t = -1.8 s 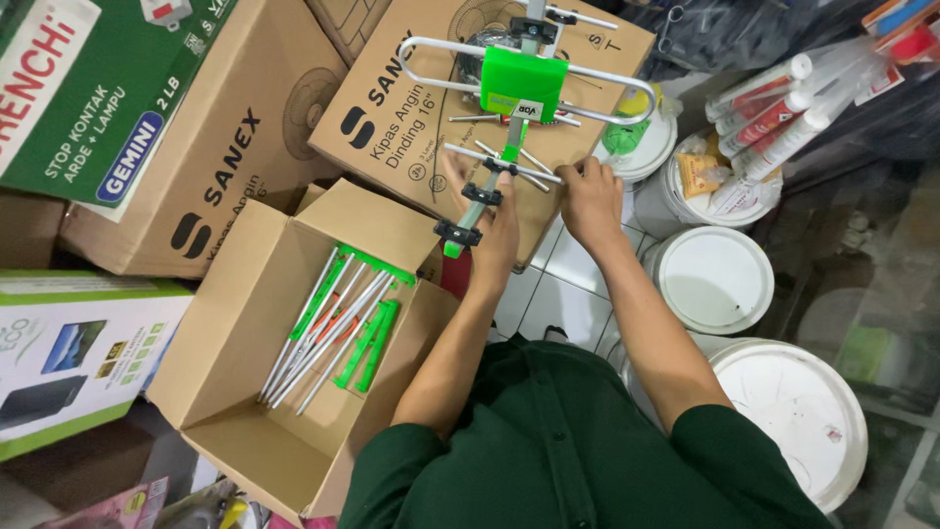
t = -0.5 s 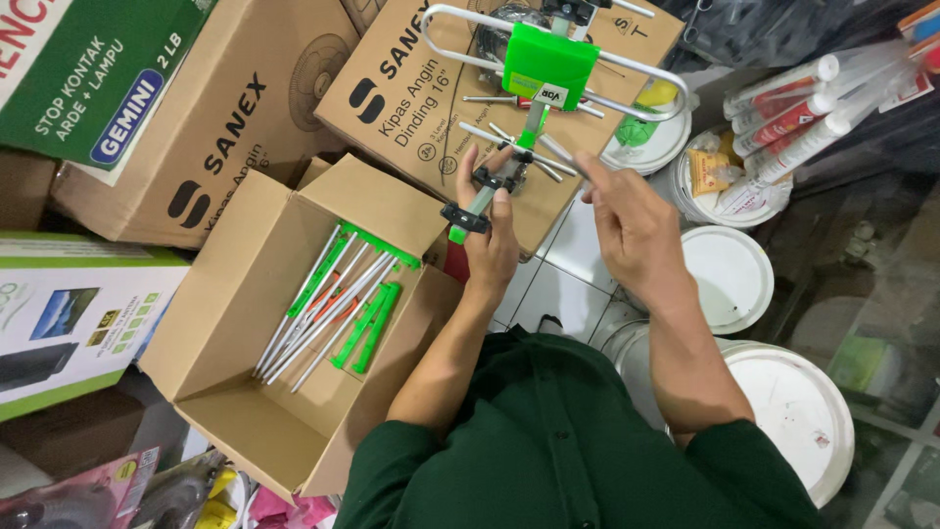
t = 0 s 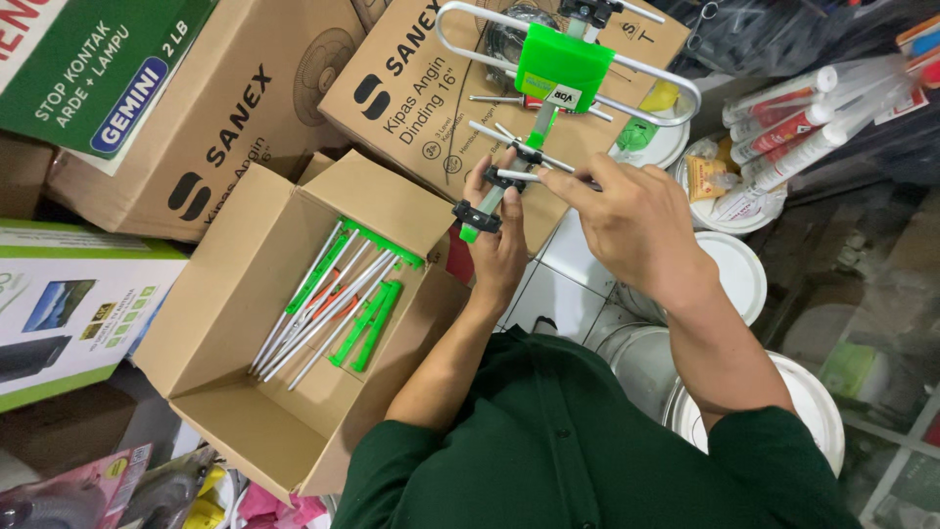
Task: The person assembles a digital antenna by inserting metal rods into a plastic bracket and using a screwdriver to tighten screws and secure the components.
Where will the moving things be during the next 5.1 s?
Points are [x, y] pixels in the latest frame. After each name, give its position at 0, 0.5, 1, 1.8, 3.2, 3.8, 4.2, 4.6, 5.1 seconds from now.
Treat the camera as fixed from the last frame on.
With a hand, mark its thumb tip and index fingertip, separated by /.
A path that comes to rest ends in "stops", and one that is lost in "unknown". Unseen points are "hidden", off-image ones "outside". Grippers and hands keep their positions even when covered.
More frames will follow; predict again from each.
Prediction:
silver metal rod: [546, 179] [543, 178] [550, 180] [549, 190] [539, 198] stops
right hand: [587, 202]/[544, 175] [575, 201]/[532, 175] [544, 201]/[548, 165] [532, 196]/[550, 194] [551, 220]/[556, 201] [557, 216]/[566, 217] [559, 219]/[571, 214] [554, 211]/[566, 214] [552, 207]/[562, 211]

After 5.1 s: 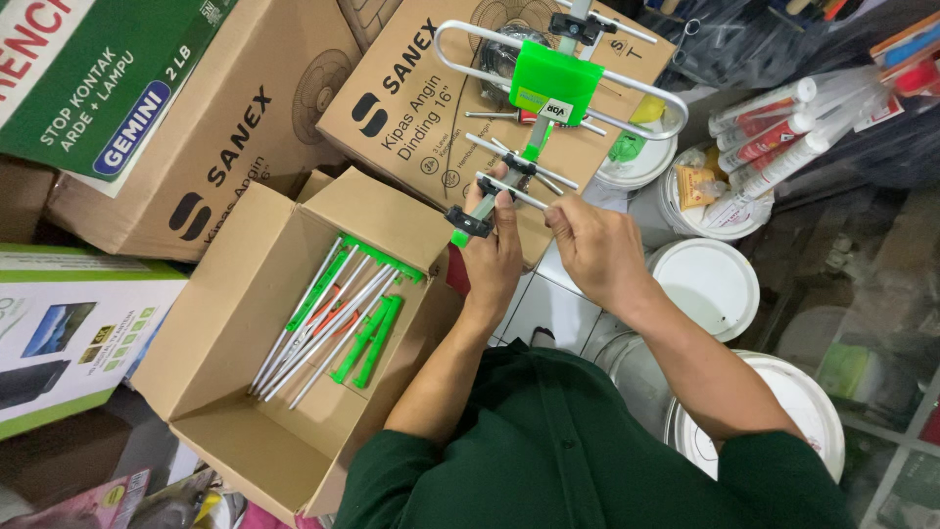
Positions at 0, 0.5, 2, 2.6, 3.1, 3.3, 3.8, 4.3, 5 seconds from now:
silver metal rod: [536, 201] [535, 203] [524, 200] [523, 196] [523, 193] [524, 194] [518, 195] stops
left hand: [504, 196]/[499, 169] [508, 197]/[499, 169] [511, 198]/[501, 173] [517, 199]/[505, 173] stops
right hand: [546, 213]/[555, 216] [547, 215]/[555, 211] [552, 216]/[564, 216] [556, 214]/[562, 208] [557, 214]/[568, 212] [558, 213]/[568, 209] [550, 214]/[560, 209] [546, 213]/[561, 210] [619, 198]/[612, 188]

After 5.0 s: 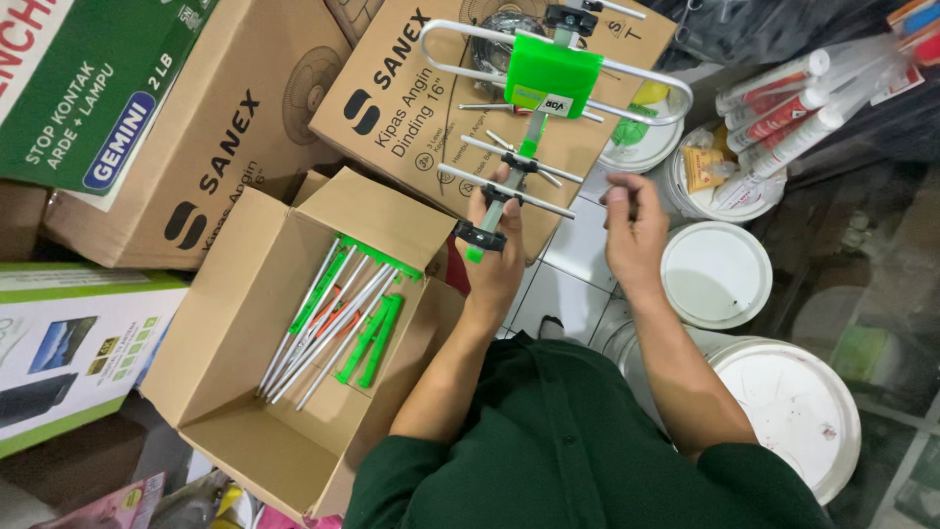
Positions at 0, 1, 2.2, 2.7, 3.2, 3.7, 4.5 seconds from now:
digital antenna with green housing: [552, 78] [551, 77] [552, 77] [576, 79] [574, 46] [582, 32] [586, 24]
silver metal rod: [505, 191] [507, 192] [510, 190] [528, 194] [539, 165] [545, 150] [544, 142]
silver metal rod: [523, 159] [590, 179] [567, 164] [582, 153] [590, 123] [590, 110] [623, 184]
left hand: [515, 198]/[503, 172] [504, 225]/[496, 202] [490, 238]/[502, 209] [519, 249]/[520, 216] [529, 223]/[533, 192] [535, 199]/[540, 170] [523, 192]/[545, 160]
right hand: [617, 190]/[610, 180] [600, 217]/[600, 200] [540, 187]/[519, 205] [540, 176]/[521, 176] [549, 148]/[529, 146] [554, 132]/[534, 136] [638, 211]/[639, 194]

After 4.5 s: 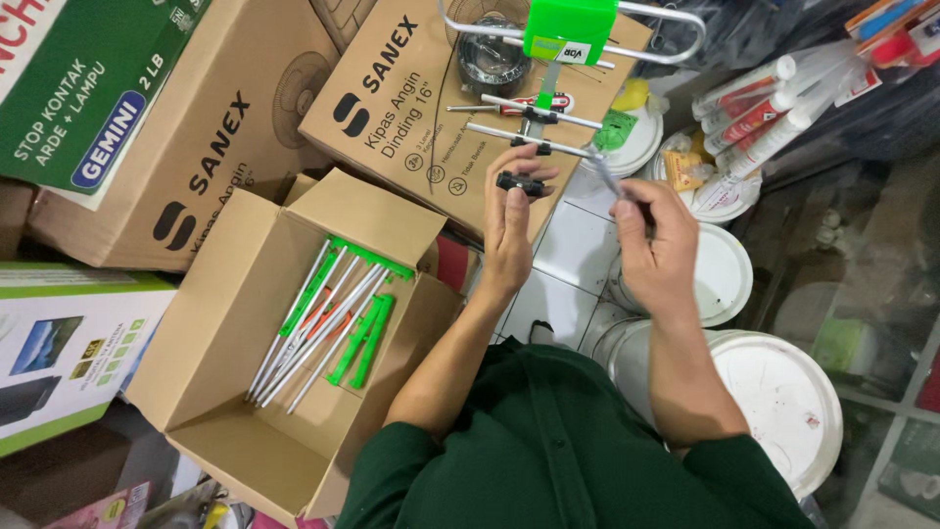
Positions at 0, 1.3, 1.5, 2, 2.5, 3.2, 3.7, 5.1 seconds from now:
digital antenna with green housing: [568, 29] [556, 35] [560, 38] [569, 42] [576, 44] [589, 49] [585, 52] [594, 48]
silver metal rod: [532, 141] [543, 150] [543, 151] [548, 156] [548, 157] [543, 156] [538, 155] [546, 153]
silver metal rod: [608, 176] [587, 186] [601, 187] [597, 195] [595, 196] [577, 199] [571, 200] [570, 202]
left hand: [513, 189]/[533, 159] [528, 201]/[550, 181] [532, 204]/[550, 182] [535, 208]/[555, 189] [531, 207]/[554, 192] [517, 199]/[541, 188] [510, 195]/[538, 188] [518, 196]/[548, 185]
right hand: [623, 206]/[624, 190] [628, 204]/[611, 186] [636, 200]/[627, 184] [642, 213]/[618, 193] [634, 214]/[616, 199] [614, 225]/[592, 204] [598, 216]/[587, 201] [548, 206]/[564, 189]

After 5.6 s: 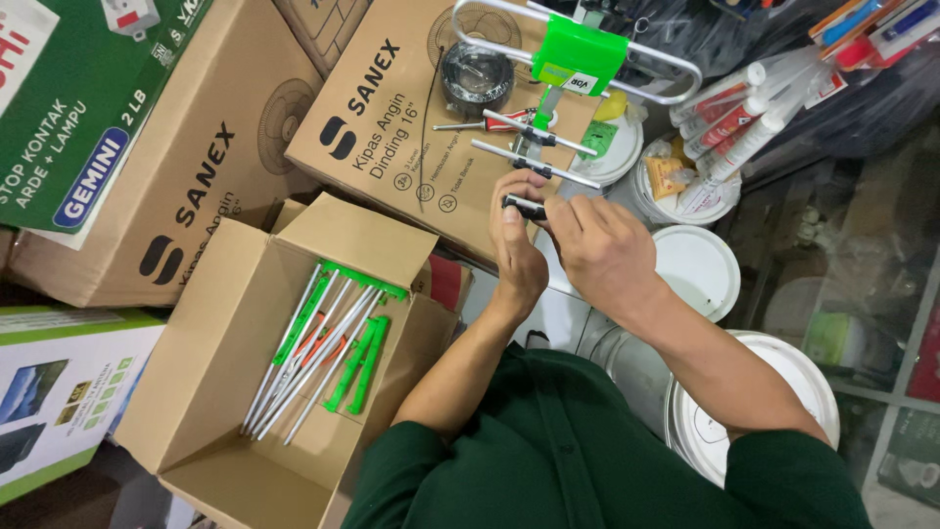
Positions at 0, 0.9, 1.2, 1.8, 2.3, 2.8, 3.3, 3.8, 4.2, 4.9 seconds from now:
digital antenna with green housing: [579, 59] [574, 55] [573, 56] [565, 48] [564, 50] [570, 52] [570, 51] [562, 49] stops
silver metal rod: [561, 213] [555, 214] [545, 212] [536, 210] [535, 206] [532, 204] [532, 205] [524, 204] stops
right hand: [545, 221]/[551, 207] [570, 221]/[568, 222] [559, 226]/[564, 203] [567, 207]/[563, 228] [571, 225]/[579, 218] [570, 224]/[583, 207] [587, 213]/[587, 196] [593, 228]/[606, 210] [582, 224]/[593, 213] [585, 223]/[593, 214]

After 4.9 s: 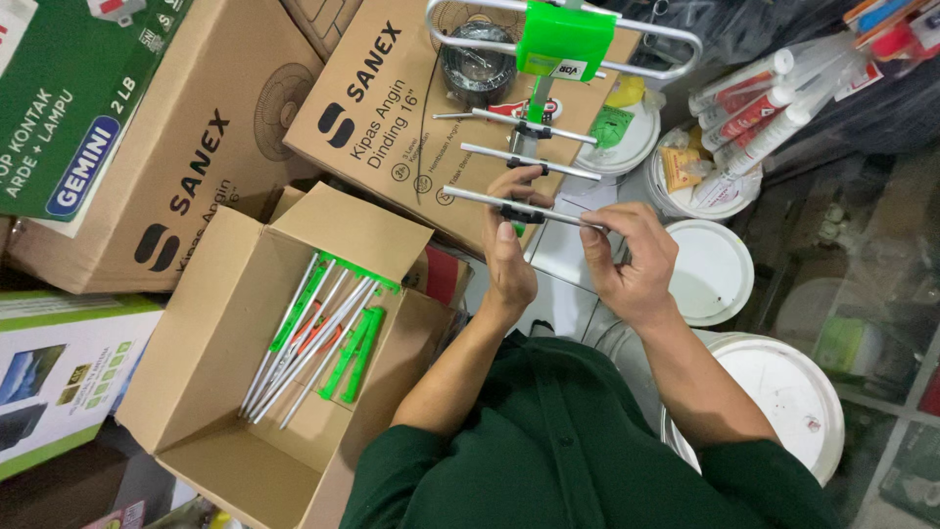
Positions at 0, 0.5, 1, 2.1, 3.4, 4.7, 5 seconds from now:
digital antenna with green housing: [564, 44] [565, 46] [567, 46] [553, 51] [542, 47] [545, 92] [545, 92]
silver metal rod: [530, 162] [529, 163] [531, 165] [509, 161] [486, 155] [502, 197] [502, 197]
silver metal rod: [523, 209] [519, 210] [521, 211] [487, 200] [455, 194] [481, 242] [481, 242]
left hand: [508, 223]/[529, 189] [512, 232]/[517, 192] [515, 235]/[517, 194] [503, 206]/[492, 177] [530, 187]/[508, 154] [573, 382]/[546, 329] [508, 447]/[481, 394]
right hand: [584, 224]/[594, 215] [578, 228]/[585, 217] [582, 230]/[591, 220] [520, 171]/[525, 130] [509, 153]/[519, 138] [565, 356]/[545, 317] [521, 415]/[498, 384]

